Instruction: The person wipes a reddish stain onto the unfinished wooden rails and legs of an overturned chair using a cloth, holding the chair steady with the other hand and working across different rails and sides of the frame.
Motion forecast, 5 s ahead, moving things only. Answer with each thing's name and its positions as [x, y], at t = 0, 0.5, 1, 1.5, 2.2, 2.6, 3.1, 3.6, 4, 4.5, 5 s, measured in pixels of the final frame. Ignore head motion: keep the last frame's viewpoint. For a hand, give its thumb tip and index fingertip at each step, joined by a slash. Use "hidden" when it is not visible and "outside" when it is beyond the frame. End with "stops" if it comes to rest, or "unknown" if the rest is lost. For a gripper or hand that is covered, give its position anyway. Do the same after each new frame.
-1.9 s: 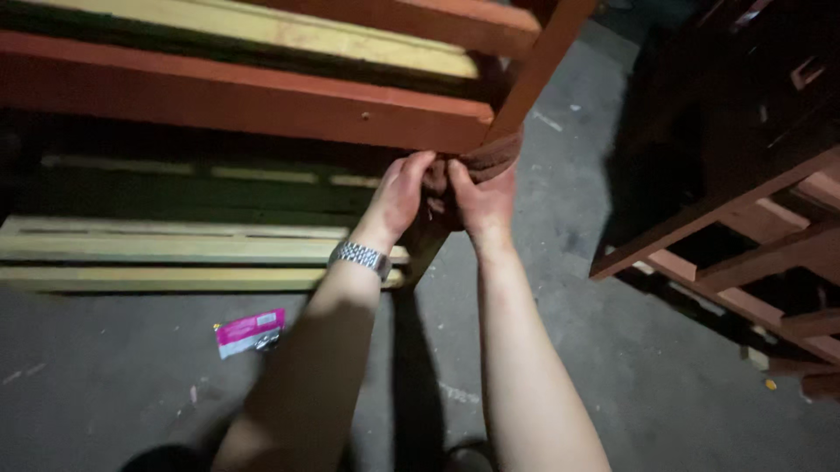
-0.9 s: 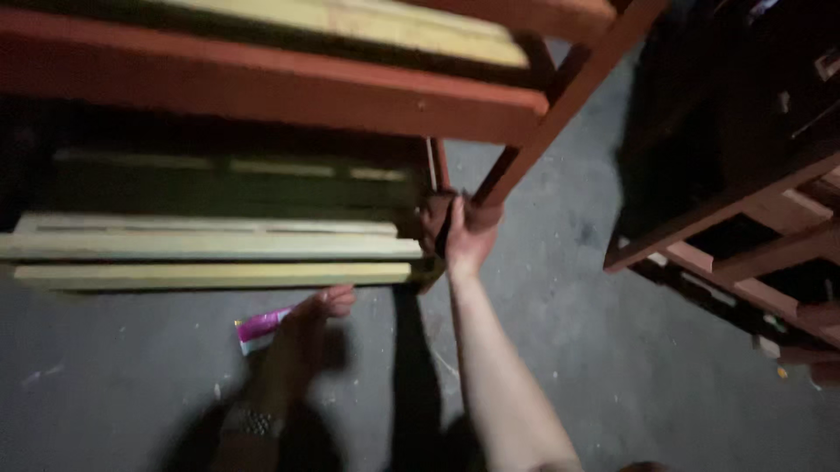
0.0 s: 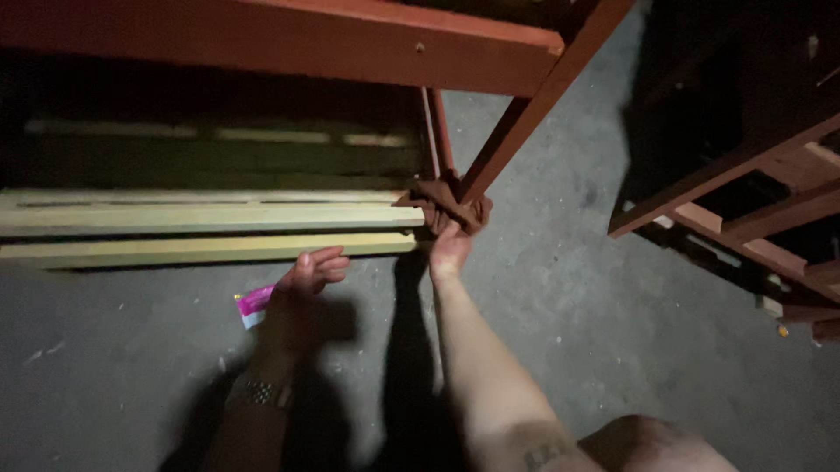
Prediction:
reddish-brown cloth: [449, 206] [457, 208] [464, 202] [450, 212] [407, 242] [405, 207] [289, 220] [441, 233] [404, 226] [393, 219] [404, 233]
left hand: [300, 255]/[337, 253] [298, 263]/[336, 262] [311, 273]/[337, 270] [335, 253]/[347, 244] [319, 223]/[335, 210] [227, 274]/[213, 213] [215, 258]/[216, 215] [247, 278]/[219, 213] [253, 288]/[218, 210] [266, 275]/[220, 206] [251, 280]/[226, 207]
right hand: [456, 210]/[463, 200] [488, 207]/[485, 187] [479, 194]/[471, 184] [489, 197]/[467, 176] [440, 236]/[445, 215] [405, 231]/[412, 187] [339, 241]/[319, 207] [402, 235]/[404, 198] [419, 221]/[421, 191] [365, 210]/[375, 191] [422, 227]/[413, 192]

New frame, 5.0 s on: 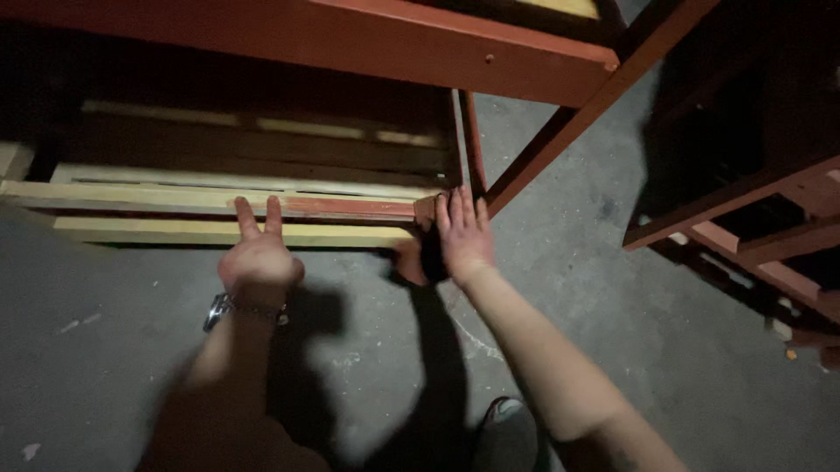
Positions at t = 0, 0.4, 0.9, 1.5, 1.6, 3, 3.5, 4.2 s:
reddish-brown cloth: [427, 233] [308, 203] [356, 249] [439, 190] [427, 202] [401, 215] [441, 218] [454, 268]
left hand: [283, 268]/[263, 197] [299, 261]/[276, 201] [352, 260]/[340, 218] [332, 242]/[322, 186] [317, 251]/[315, 192] [320, 256]/[312, 197] [307, 250]/[307, 196] [310, 252]/[312, 198]
right hand: [445, 228]/[438, 194] [312, 221]/[310, 188] [391, 232]/[367, 213] [420, 224]/[445, 181] [416, 226]/[436, 182] [381, 230]/[385, 193] [439, 229]/[442, 195] [442, 263]/[468, 231]

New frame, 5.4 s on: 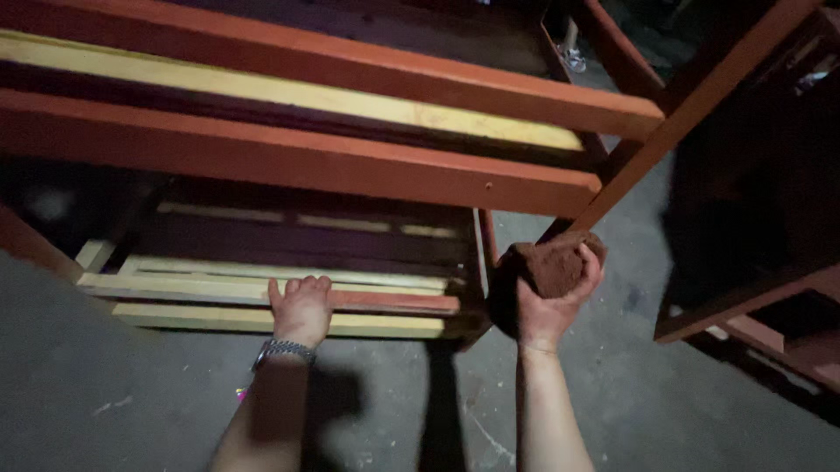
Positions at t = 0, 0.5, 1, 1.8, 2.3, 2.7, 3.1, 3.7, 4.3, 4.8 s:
reddish-brown cloth: [554, 265] [549, 247] [540, 104] [536, 123] [456, 219] [467, 211] [402, 219] [448, 224] [468, 242] [502, 208]
partly stained wooden chair frame: [328, 170] [321, 160] [307, 104] [303, 67] [298, 93] [306, 97] [302, 97] [306, 97] [313, 94] [318, 106]
left hand: [319, 303]/[325, 285] [306, 313]/[319, 286] [303, 238]/[313, 219] [352, 228]/[320, 192] [360, 228]/[323, 208] [360, 226]/[320, 201] [339, 191]/[324, 197] [358, 211]/[316, 200] [401, 213]/[366, 193] [397, 215]/[359, 192]
right hand: [521, 273]/[579, 253] [514, 235]/[580, 231] [510, 126]/[565, 88] [508, 130]/[558, 101] [371, 240]/[382, 195] [459, 240]/[435, 222] [352, 231]/[333, 188] [398, 246]/[388, 190] [468, 254]/[473, 218] [484, 248]/[502, 210]

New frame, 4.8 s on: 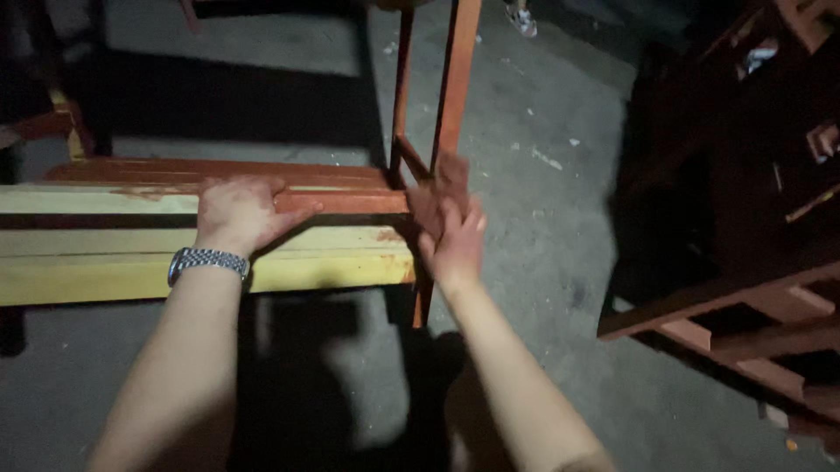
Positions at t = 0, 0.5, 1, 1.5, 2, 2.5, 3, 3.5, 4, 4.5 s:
reddish-brown cloth: [440, 194] [438, 172] [392, 176] [417, 231] [426, 233] [433, 227] [435, 243] [399, 228] [416, 213] [422, 237]
partly stained wooden chair frame: [210, 85] [211, 87] [211, 85] [208, 80] [211, 78] [207, 85] [207, 88] [221, 94] [227, 104] [218, 98]
left hand: [321, 212]/[277, 184] [321, 211]/[279, 187] [326, 211]/[284, 185] [326, 211]/[283, 184] [327, 213]/[283, 189] [330, 214]/[288, 193] [329, 215]/[285, 200] [324, 201]/[289, 190] [310, 180]/[294, 192] [319, 184]/[297, 193]
right hand: [423, 237]/[439, 197] [419, 225]/[433, 167] [392, 234]/[402, 171] [390, 209]/[391, 183] [398, 226]/[400, 205] [433, 231]/[427, 183] [443, 251]/[451, 215] [385, 248]/[402, 178] [434, 254]/[408, 201] [419, 273]/[428, 218]

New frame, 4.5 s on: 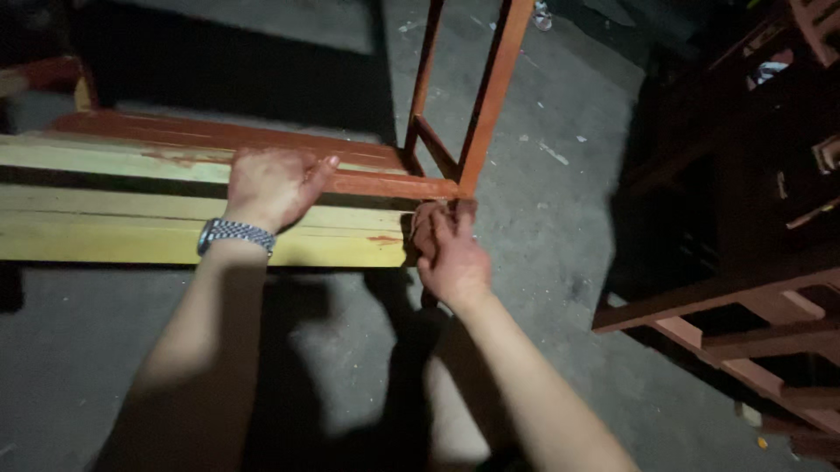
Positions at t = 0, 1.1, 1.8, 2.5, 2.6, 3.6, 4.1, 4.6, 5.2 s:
reddish-brown cloth: [433, 223] [423, 221] [410, 233] [364, 202] [390, 200] [453, 241] [446, 238] [477, 228] [549, 333]
partly stained wooden chair frame: [236, 63] [233, 59] [238, 62] [250, 63] [250, 62] [245, 69] [240, 66] [258, 80] [270, 81]
left hand: [336, 161]/[309, 170] [328, 166]/[303, 165] [332, 168]/[303, 173] [327, 158]/[310, 139] [330, 164]/[312, 139] [331, 187]/[297, 157] [343, 195]/[315, 170] [360, 199]/[341, 171] [371, 193]/[348, 181]
right hand: [428, 259]/[440, 204] [428, 200]/[459, 186] [418, 223]/[434, 202] [328, 233]/[324, 175] [388, 246]/[383, 184] [466, 228]/[487, 215] [463, 231]/[492, 216] [460, 257]/[450, 220] [558, 292]/[572, 268]

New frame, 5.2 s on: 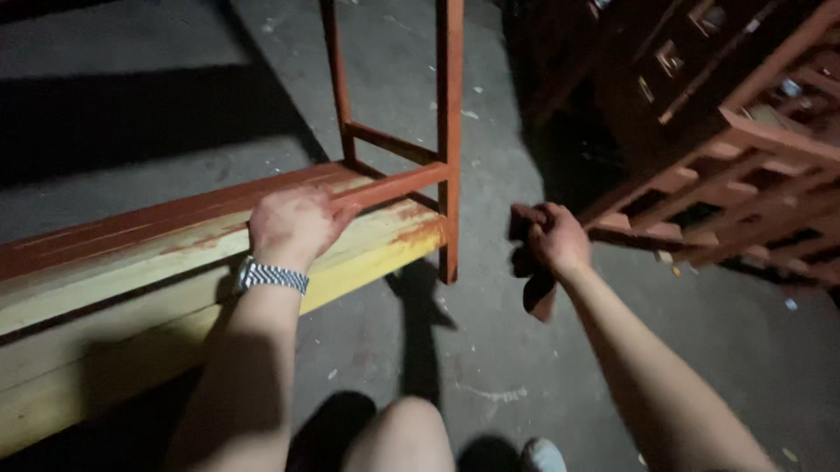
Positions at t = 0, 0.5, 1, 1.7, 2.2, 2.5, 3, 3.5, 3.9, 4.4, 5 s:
reddish-brown cloth: [533, 257] [437, 217] [440, 240] [427, 246] [470, 229] [421, 236] [425, 230] [304, 263] [407, 250] [418, 227] [235, 283]
partly stained wooden chair frame: [203, 131] [203, 130] [204, 129] [204, 132] [204, 132] [218, 137] [228, 143] [224, 138] [216, 139] [209, 141] [164, 138]
left hand: [355, 205]/[320, 202] [356, 207]/[321, 201] [354, 210]/[316, 203] [353, 213]/[318, 203] [355, 211]/[321, 203] [347, 209]/[313, 196] [333, 211]/[297, 206] [334, 206]/[297, 191] [338, 210]/[302, 200] [339, 208]/[305, 199] [195, 235]/[135, 234]
right hand: [527, 223]/[529, 200] [447, 235]/[430, 195] [441, 237]/[433, 211] [430, 241]/[431, 215] [475, 225]/[473, 212] [398, 231]/[421, 229] [407, 238]/[430, 224] [315, 285]/[324, 254] [366, 240]/[379, 224] [402, 222]/[414, 214] [228, 293]/[234, 276]

